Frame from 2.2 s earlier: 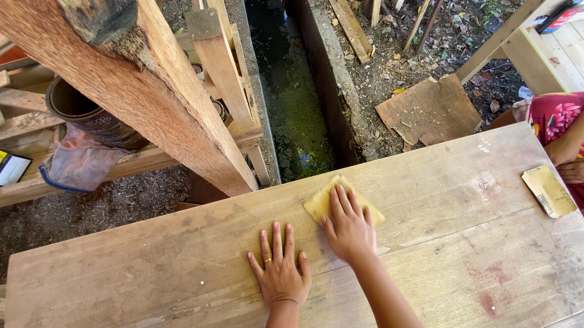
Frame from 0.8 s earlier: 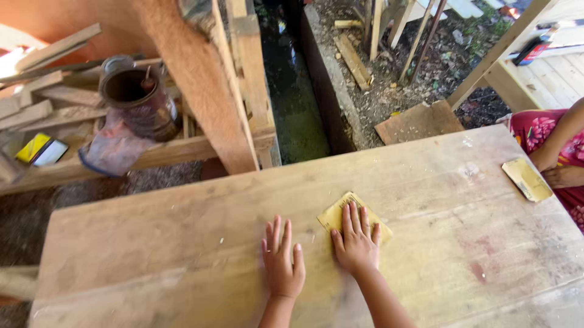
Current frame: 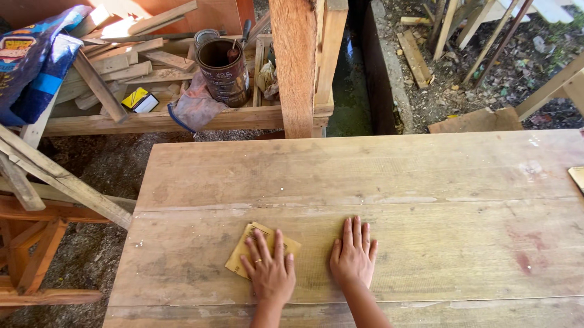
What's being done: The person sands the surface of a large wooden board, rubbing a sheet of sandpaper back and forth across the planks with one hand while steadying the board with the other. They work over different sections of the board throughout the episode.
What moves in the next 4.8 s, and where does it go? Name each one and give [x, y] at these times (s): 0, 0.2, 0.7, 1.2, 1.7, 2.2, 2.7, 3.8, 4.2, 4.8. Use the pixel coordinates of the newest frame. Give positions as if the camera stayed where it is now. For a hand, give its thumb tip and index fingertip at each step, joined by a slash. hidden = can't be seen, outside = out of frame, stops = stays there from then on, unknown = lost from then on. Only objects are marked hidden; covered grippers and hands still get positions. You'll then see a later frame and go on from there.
yellow sandpaper sheet: [263, 254] [252, 241] [243, 163] [288, 255] [301, 157] [292, 247] [324, 154] [327, 169] [274, 261] [227, 212]
left hand: [290, 251]/[275, 228] [277, 240]/[257, 218] [267, 161]/[250, 144] [315, 261]/[300, 230] [322, 159]/[313, 140] [311, 250]/[297, 222] [341, 153]/[330, 134] [343, 172]/[335, 150] [295, 262]/[280, 239] [246, 205]/[228, 187]
right hand: [338, 240]/[350, 219] [338, 242]/[350, 220] [337, 256]/[349, 231] [333, 259]/[348, 234] [334, 262]/[350, 238] [331, 263]/[347, 238] [331, 264]/[344, 245] [332, 266]/[346, 246] [334, 264]/[349, 240] [336, 258]/[351, 233]

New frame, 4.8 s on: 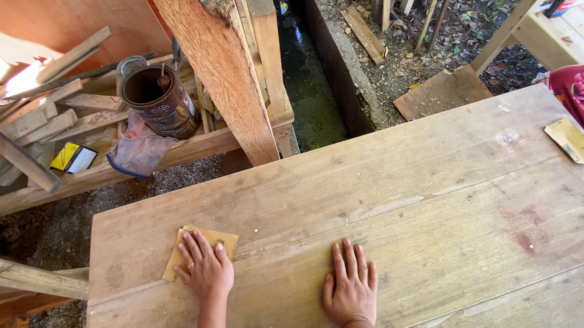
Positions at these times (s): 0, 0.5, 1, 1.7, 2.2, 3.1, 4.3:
yellow sandpaper sheet: [200, 257] [270, 301] [169, 256] [163, 231] [236, 260] [111, 260] [273, 219]
left hand: [220, 242]/[195, 228] [291, 301]/[271, 273] [186, 239]/[158, 231] [178, 220]/[156, 206] [254, 257]/[238, 236] [126, 244]/[101, 235] [292, 220]/[274, 196]
right hand: [330, 275]/[339, 244] [333, 275]/[340, 242] [332, 271]/[340, 240] [340, 263]/[346, 233] [330, 253]/[350, 234] [329, 259]/[346, 235] [326, 263]/[343, 239]

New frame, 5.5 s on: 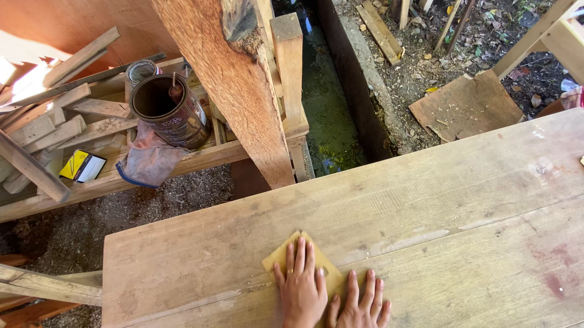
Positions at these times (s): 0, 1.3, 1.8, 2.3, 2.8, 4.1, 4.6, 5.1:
yellow sandpaper sheet: [302, 271] [291, 269] [299, 214] [305, 201] [292, 224] [290, 240] stops
left hand: [319, 267]/[308, 239] [311, 268]/[297, 241] [313, 216]/[305, 192] [318, 202]/[311, 180] [307, 224]/[298, 201] [308, 240]/[294, 216] stops

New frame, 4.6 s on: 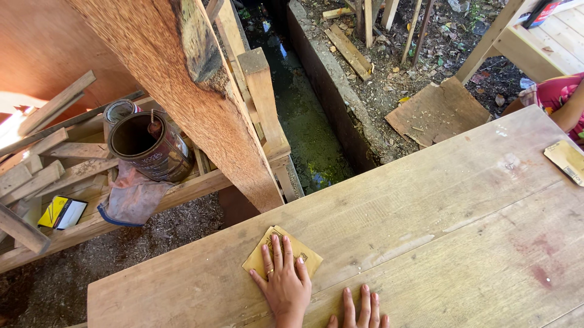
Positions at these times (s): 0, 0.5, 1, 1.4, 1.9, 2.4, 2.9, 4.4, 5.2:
yellow sandpaper sheet: [282, 261] [282, 261] [282, 260] [207, 273] outside outside [342, 316] outside outside
left hand: [299, 259]/[284, 235] [299, 260]/[281, 237] [304, 257]/[284, 234] [229, 267]/[208, 247] outside/[133, 319] outside [368, 318]/[346, 284] outside outside
right hand: [330, 309]/[349, 283] [330, 310]/[348, 284] [334, 313]/[351, 287] [339, 303]/[353, 277] [334, 294]/[349, 267] [325, 280]/[339, 254] [410, 315]/[420, 292] [407, 307]/[411, 287] outside

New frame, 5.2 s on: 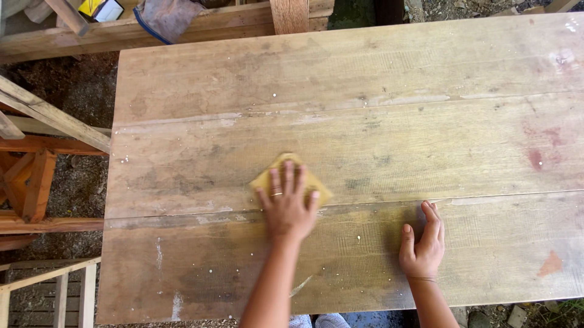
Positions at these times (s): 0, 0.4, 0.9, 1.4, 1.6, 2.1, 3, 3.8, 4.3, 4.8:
yellow sandpaper sheet: [291, 189] [216, 196] [358, 146] [327, 99] [273, 125] [347, 154] [325, 168] [351, 104] [350, 116] [348, 88]
left hand: [314, 191]/[298, 167] [239, 185]/[217, 167] [383, 155]/[376, 127] [351, 102]/[339, 80] [300, 126]/[285, 105] [372, 168]/[366, 139] [348, 173]/[342, 143] [372, 112]/[368, 89] [371, 126]/[363, 103] [368, 94]/[364, 72]
right hand: [408, 223]/[425, 204] [392, 211]/[412, 190] [395, 179]/[414, 164] [393, 182]/[411, 167] [391, 182]/[409, 166] [388, 183]/[406, 168] [384, 185]/[403, 169] [383, 189]/[403, 173] stops

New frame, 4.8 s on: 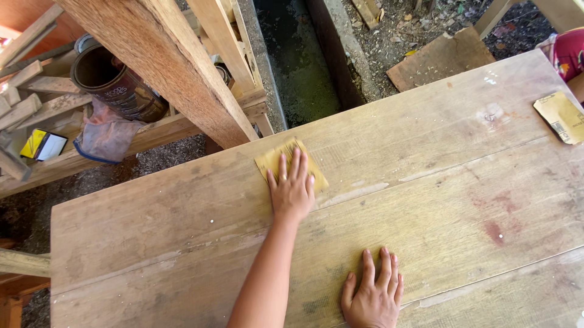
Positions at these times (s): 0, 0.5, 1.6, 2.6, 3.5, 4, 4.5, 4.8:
yellow sandpaper sheet: [291, 171] [154, 229] [193, 247] [150, 274] [83, 288] [168, 317] [142, 242] [177, 291]
left hand: [312, 174]/[304, 151] [175, 217]/[155, 198] [214, 246]/[196, 226] [170, 265]/[147, 250] [99, 275]/[77, 263] [190, 316]/[177, 289] [164, 236]/[148, 216] [201, 293]/[189, 265]
right hand: [352, 273]/[369, 249] [355, 265]/[370, 241] [363, 240]/[379, 219] [225, 300]/[222, 275] [230, 307]/[226, 281] [226, 309]/[222, 282] [229, 309]/[226, 281] [223, 313]/[220, 285]

